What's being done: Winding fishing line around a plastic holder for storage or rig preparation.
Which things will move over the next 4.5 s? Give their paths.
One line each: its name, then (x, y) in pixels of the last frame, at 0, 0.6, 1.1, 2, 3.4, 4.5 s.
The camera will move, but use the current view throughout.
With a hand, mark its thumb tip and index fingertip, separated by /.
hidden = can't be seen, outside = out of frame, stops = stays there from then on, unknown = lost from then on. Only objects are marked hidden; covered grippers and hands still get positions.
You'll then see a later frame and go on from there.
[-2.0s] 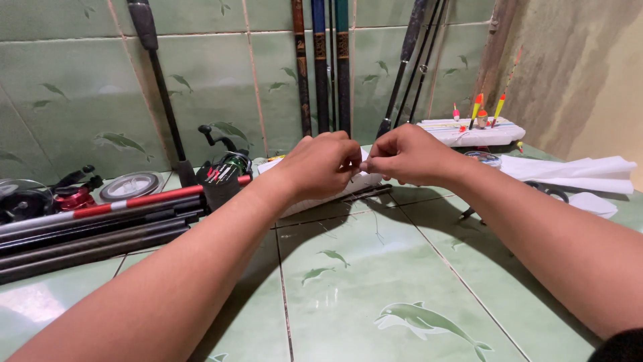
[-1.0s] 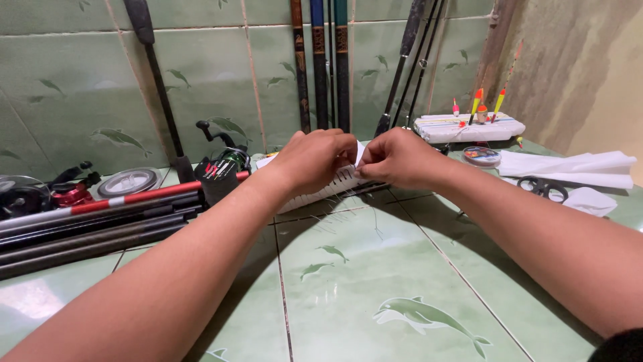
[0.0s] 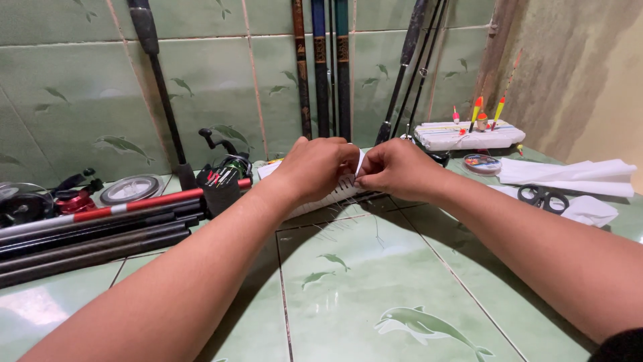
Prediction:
fishing hook with thin leader line: (368, 204) (367, 205) (369, 204) (371, 206) (375, 206) (379, 198)
right hand: (365, 185)/(368, 184) (364, 188)/(368, 187) (377, 192)/(376, 191) (370, 199)/(378, 198) (368, 203)/(388, 199) (383, 178)/(382, 176)

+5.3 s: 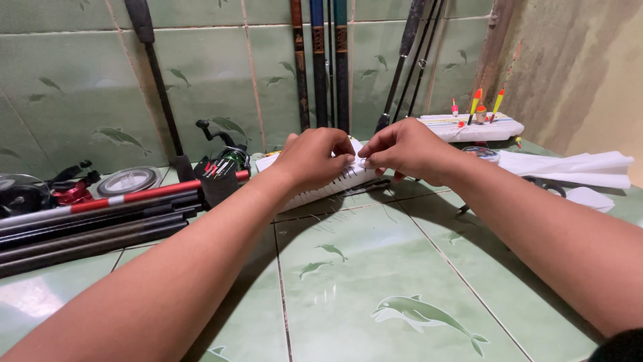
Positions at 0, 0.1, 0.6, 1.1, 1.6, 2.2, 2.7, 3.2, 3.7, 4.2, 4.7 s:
right hand: (371, 167)/(366, 160) (370, 168)/(367, 160) (374, 169)/(372, 164) (369, 177)/(384, 177) (372, 174)/(389, 183) (367, 177)/(379, 188) (370, 184)/(380, 195) (369, 183)/(378, 197) (369, 187)/(378, 195) (371, 187)/(380, 192) (367, 184)/(377, 189)

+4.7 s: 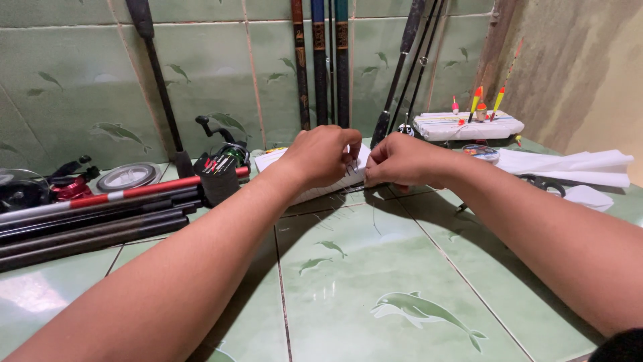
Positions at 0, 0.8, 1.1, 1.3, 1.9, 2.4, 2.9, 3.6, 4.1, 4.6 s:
fishing hook with thin leader line: (369, 191) (367, 191) (368, 192) (369, 193) (370, 194) (373, 194) (375, 192) (379, 183) stops
left hand: (349, 158)/(351, 159) (347, 162)/(352, 159) (344, 156)/(349, 163) (351, 158)/(348, 164) (355, 158)/(352, 161) (354, 161)/(351, 165) (349, 155)/(347, 163) (335, 155)/(349, 152) (352, 155)/(355, 151) (357, 154)/(356, 155)
right hand: (367, 181)/(377, 185) (366, 183)/(378, 187) (368, 187)/(378, 190) (366, 181)/(378, 191) (365, 187)/(376, 192) (369, 184)/(380, 192) (370, 182)/(383, 186) (379, 172)/(383, 171) (378, 173)/(376, 166) (374, 167)/(373, 160)

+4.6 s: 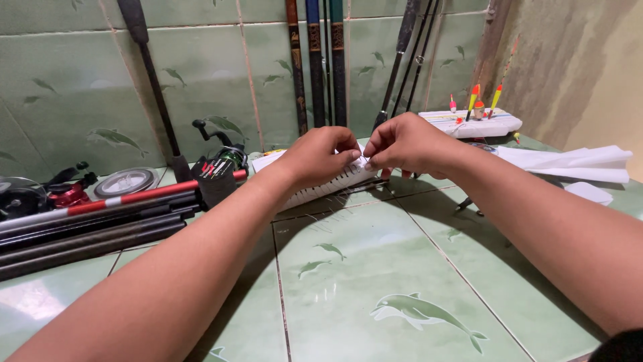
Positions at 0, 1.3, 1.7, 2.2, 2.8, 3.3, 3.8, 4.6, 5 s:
fishing hook with thin leader line: (373, 181) (370, 173) (365, 168) (375, 169) (380, 177) (370, 172) (365, 182) (361, 186) (362, 187)
right hand: (372, 168)/(370, 161) (373, 168)/(374, 165) (365, 166)/(367, 163) (378, 170)/(388, 170) (390, 184)/(388, 179) (376, 171)/(374, 166) (373, 185)/(372, 181) (371, 189)/(369, 184) (370, 191)/(368, 185)

